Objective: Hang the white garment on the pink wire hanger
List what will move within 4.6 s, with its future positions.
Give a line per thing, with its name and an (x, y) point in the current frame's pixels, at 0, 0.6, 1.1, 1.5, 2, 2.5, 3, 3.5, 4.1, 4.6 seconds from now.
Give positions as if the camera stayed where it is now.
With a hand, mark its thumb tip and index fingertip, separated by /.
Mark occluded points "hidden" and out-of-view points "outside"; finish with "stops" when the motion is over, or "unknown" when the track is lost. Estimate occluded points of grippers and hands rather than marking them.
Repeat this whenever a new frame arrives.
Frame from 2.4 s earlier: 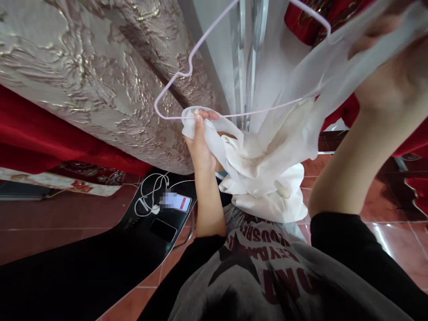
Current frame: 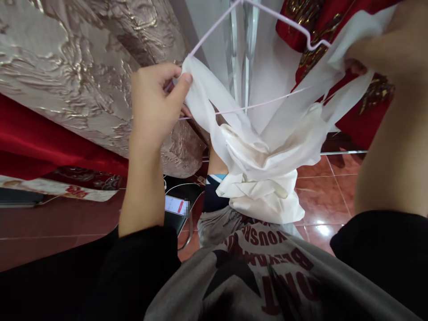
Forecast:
pink wire hanger: (254, 106) (248, 107) (238, 110) (239, 115) (243, 115) (241, 116) (245, 114) (243, 114) (241, 116) (245, 115)
white garment: (264, 156) (256, 157) (255, 160) (257, 165) (256, 163) (251, 163) (252, 162) (255, 161) stops
left hand: (189, 73)/(190, 90) (187, 79)/(186, 87) (188, 89)/(172, 80) (221, 133)/(211, 124) (209, 122)/(207, 122) (155, 119)/(145, 107) (190, 113)/(199, 124) (189, 114)/(201, 125) (182, 114)/(198, 125) (187, 113)/(200, 125)
right hand: (352, 65)/(372, 61) (299, 119)/(298, 104) (240, 119)/(235, 109) (243, 116)/(241, 117) (245, 114)/(248, 119) (245, 115)/(246, 119) (270, 116)/(269, 103) (288, 111)/(307, 94) (300, 103)/(314, 111) (383, 69)/(351, 68)

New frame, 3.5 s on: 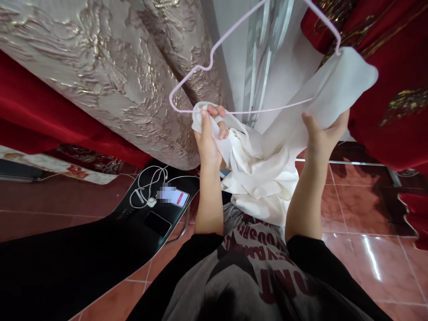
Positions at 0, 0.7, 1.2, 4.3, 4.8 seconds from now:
pink wire hanger: (261, 111) (260, 112) (264, 112) (273, 106) (253, 103)
left hand: (206, 105)/(216, 117) (199, 103)/(213, 117) (204, 103)/(215, 117) (215, 50)/(201, 83) (214, 76)/(205, 61)
right hand: (306, 113)/(328, 97) (320, 106)/(333, 116) (413, 79)/(379, 74) unknown

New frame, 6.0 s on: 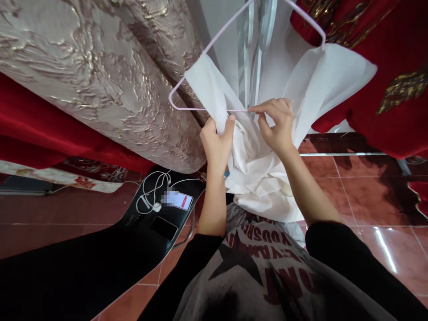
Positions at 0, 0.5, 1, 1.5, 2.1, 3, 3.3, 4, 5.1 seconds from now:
pink wire hanger: (246, 110) (245, 110) (248, 112) (239, 112) (247, 112) (249, 114) (253, 112) (248, 112) (255, 112)
white garment: (262, 165) (250, 160) (258, 159) (262, 165) (263, 160) (264, 160) (268, 159) (259, 164) (256, 161)
right hand: (261, 114)/(251, 112) (262, 112)/(250, 114) (267, 116)/(252, 114) (256, 121)/(245, 114) (301, 114)/(301, 109) (316, 88)/(312, 87) unknown

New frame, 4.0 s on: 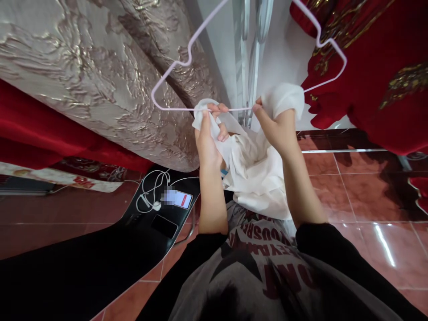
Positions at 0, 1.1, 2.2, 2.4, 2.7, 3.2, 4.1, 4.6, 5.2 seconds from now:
pink wire hanger: (246, 109) (253, 108) (248, 109) (247, 110) (250, 109) (250, 110) (257, 94) stops
white garment: (257, 162) (254, 159) (247, 157) (245, 156) (247, 155) (247, 158) (268, 154) (265, 151) (269, 152)
left hand: (208, 109)/(218, 112) (164, 109)/(178, 100) unknown
right hand: (258, 103)/(256, 104) (263, 100)/(264, 106) (254, 104)/(255, 106) (253, 107)/(254, 110) (255, 106)/(256, 109) (256, 108)/(256, 110) (374, 68)/(372, 74) (363, 43)/(355, 40) (378, 27)/(369, 29)

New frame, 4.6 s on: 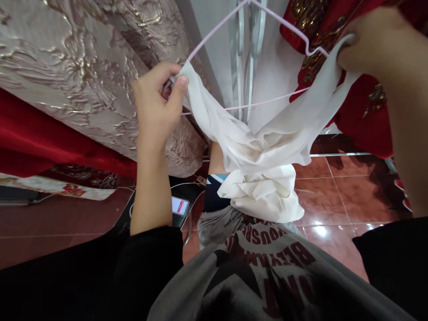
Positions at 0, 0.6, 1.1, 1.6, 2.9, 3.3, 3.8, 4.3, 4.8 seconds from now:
pink wire hanger: (251, 104) (252, 106) (252, 106) (250, 105) (252, 97) (248, 99) (248, 107) (249, 109) (252, 113)
white garment: (261, 156) (264, 157) (262, 161) (258, 159) (258, 154) (261, 154) (261, 165) (262, 163) (271, 153)
left hand: (190, 79)/(190, 83) (192, 81)/(191, 84) (189, 79)/(188, 85) (191, 69)/(186, 87) (222, 97)/(215, 93) (214, 89)/(216, 94) (159, 109)/(161, 93) (176, 95)/(197, 114) (183, 105)/(203, 120)
right hand: (342, 62)/(336, 58) (353, 50)/(346, 50) (277, 138)/(269, 105) (304, 108)/(295, 103) (306, 75)/(319, 55) (258, 110)/(250, 97) (257, 112)/(250, 107) (302, 100)/(311, 85) (324, 57)/(313, 73)

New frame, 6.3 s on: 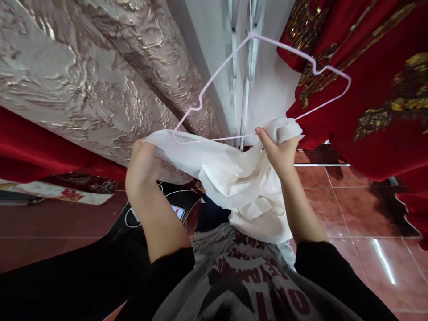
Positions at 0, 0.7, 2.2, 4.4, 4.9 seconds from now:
pink wire hanger: (251, 135) (249, 135) (250, 124) (241, 129) (238, 131)
white garment: (247, 180) (237, 177) (258, 165) (254, 173) (250, 176)
left hand: (163, 134)/(160, 142) (154, 91)/(191, 102) (195, 84)/(189, 105) (221, 132)/(184, 102) (207, 119)/(194, 114)

